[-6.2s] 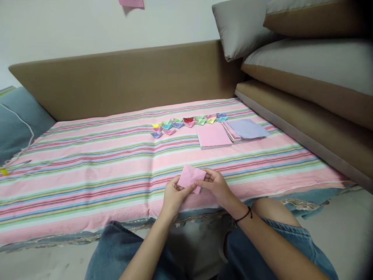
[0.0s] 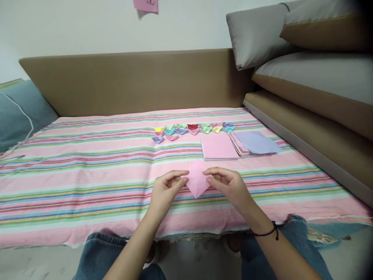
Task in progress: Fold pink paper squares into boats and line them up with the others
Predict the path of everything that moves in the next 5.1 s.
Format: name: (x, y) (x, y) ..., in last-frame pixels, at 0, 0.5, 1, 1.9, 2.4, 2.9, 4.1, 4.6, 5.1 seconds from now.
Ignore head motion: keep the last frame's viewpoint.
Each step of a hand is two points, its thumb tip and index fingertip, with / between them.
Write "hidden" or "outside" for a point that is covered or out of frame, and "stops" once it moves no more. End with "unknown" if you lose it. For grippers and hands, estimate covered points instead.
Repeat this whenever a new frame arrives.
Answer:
folded pink origami paper: (197, 180) (201, 182) (197, 183) (199, 191) (200, 183) (200, 184) (196, 186) (195, 196) (197, 195)
left hand: (189, 178)/(188, 173) (191, 188)/(192, 179) (188, 176)/(188, 181) (199, 186)/(195, 187) (192, 180)/(188, 180) (193, 187)/(190, 176) (192, 180)/(183, 186) (192, 183)/(192, 180) (191, 181)/(190, 180)
right hand: (207, 179)/(205, 174) (211, 192)/(207, 175) (207, 185)/(204, 178) (200, 184)/(203, 184) (206, 177)/(207, 178) (205, 178)/(207, 179) (202, 179)/(209, 181) (198, 187)/(204, 177) (200, 183)/(202, 180)

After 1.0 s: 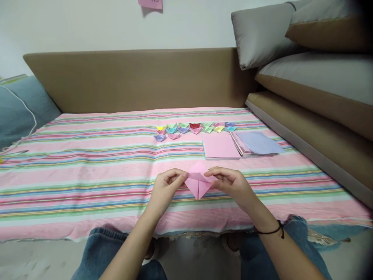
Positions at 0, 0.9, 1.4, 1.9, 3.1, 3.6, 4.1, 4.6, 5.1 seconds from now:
folded pink origami paper: (199, 180) (200, 188) (202, 181) (202, 182) (198, 184) (196, 193) (198, 193) (200, 193) (202, 195)
left hand: (190, 174)/(190, 178) (200, 184)/(197, 185) (194, 178)/(189, 178) (195, 185)/(192, 174) (194, 178)/(185, 183) (194, 181)/(193, 178) (193, 179)/(191, 178) (194, 180)/(193, 178) (195, 182)/(194, 181)
right hand: (209, 183)/(206, 176) (202, 182)/(204, 182) (207, 175)/(209, 176) (207, 176)/(209, 177) (204, 177)/(211, 180) (200, 184)/(205, 175) (202, 181)/(203, 178) (199, 185)/(201, 171) (206, 178)/(203, 172)

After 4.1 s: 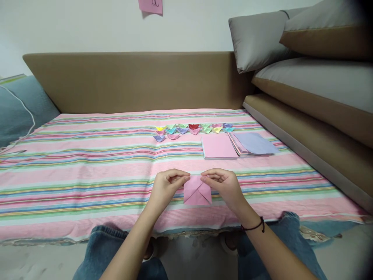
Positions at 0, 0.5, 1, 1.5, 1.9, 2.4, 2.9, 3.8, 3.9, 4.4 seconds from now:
folded pink origami paper: (197, 191) (199, 190) (200, 192) (200, 199) (197, 184) stops
left hand: (192, 177)/(191, 177) (193, 179)/(192, 177) (194, 180)/(193, 179) (197, 183)/(194, 171) (202, 184)/(189, 165) (203, 185)/(189, 166) (199, 181)/(185, 168) (197, 182)/(186, 170) (196, 182)/(182, 169) (199, 185)/(185, 169)
right hand: (201, 179)/(202, 176) (198, 183)/(200, 170) (205, 177)/(202, 171) (200, 185)/(202, 190) (202, 175)/(204, 181) (202, 175)/(203, 182) (202, 174)/(203, 179) (201, 176)/(203, 180) (197, 180)/(200, 182) (198, 183)/(207, 190)

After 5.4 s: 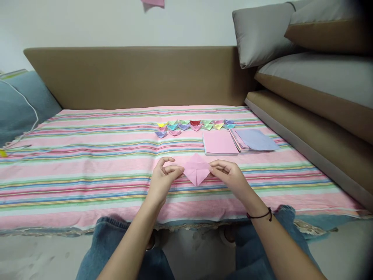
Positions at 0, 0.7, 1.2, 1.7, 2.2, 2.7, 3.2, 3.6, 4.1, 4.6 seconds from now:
folded pink origami paper: (196, 170) (196, 180) (198, 177) (196, 182) (201, 175) (196, 171) (196, 170) (197, 171) (191, 165) (191, 187)
left hand: (186, 168)/(174, 161) (197, 180)/(189, 170) (197, 181)/(192, 176) (185, 164)/(187, 169) (182, 160)/(185, 157) (191, 171)/(183, 162) (190, 173)/(188, 160) (192, 181)/(199, 176) (194, 174)/(191, 165) (192, 185)/(195, 178)
right hand: (208, 169)/(207, 170) (199, 179)/(199, 177) (202, 174)/(204, 174) (200, 177)/(202, 180) (212, 170)/(206, 172) (209, 166)/(204, 156) (203, 173)/(204, 165) (208, 171)/(208, 173) (199, 171)/(203, 165) (198, 184)/(198, 184)

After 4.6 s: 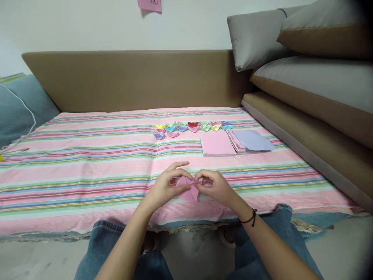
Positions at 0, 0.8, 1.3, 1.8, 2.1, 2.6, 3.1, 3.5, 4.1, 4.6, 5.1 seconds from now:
folded pink origami paper: (189, 187) (196, 176) (196, 176) (196, 177) (194, 179) (193, 180) (192, 179) (190, 178) (198, 176) (202, 172) (197, 174)
left hand: (191, 186)/(194, 179) (191, 173)/(184, 176) (192, 173)/(184, 178) (192, 173)/(183, 178) (196, 179)/(184, 169) (194, 178)/(180, 169) (194, 177)/(179, 168) (190, 175)/(176, 167) (190, 175)/(175, 165) (180, 164)/(178, 163) (188, 172)/(180, 170)
right hand: (197, 184)/(197, 185) (201, 170)/(205, 172) (201, 171)/(207, 173) (202, 171)/(209, 168) (198, 174)/(209, 166) (194, 180)/(204, 159) (197, 177)/(206, 159) (205, 167)/(207, 155) (203, 173)/(213, 157) (208, 169)/(218, 156) (208, 169)/(211, 155)

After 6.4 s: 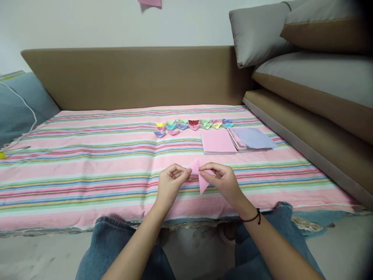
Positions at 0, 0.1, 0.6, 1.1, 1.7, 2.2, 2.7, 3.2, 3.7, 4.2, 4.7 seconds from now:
folded pink origami paper: (200, 175) (200, 175) (203, 177) (203, 176) (204, 175) (203, 174) (203, 181) (199, 171) (201, 169) (195, 166) (198, 164)
left hand: (193, 170)/(189, 174) (195, 170)/(190, 175) (195, 171)/(190, 175) (195, 171)/(185, 177) (196, 172)/(185, 175) (196, 174)/(180, 167) (196, 175)/(187, 166) (196, 178)/(192, 170) (201, 184)/(188, 154) (193, 176)/(195, 171) (193, 173)/(193, 171)
right hand: (200, 173)/(199, 171) (199, 175)/(200, 173) (199, 172)/(201, 173) (199, 171)/(214, 167) (197, 175)/(210, 166) (197, 173)/(211, 163) (195, 182)/(205, 168) (200, 173)/(207, 162) (211, 167)/(206, 168) (205, 174)/(201, 170) (205, 175)/(202, 174)

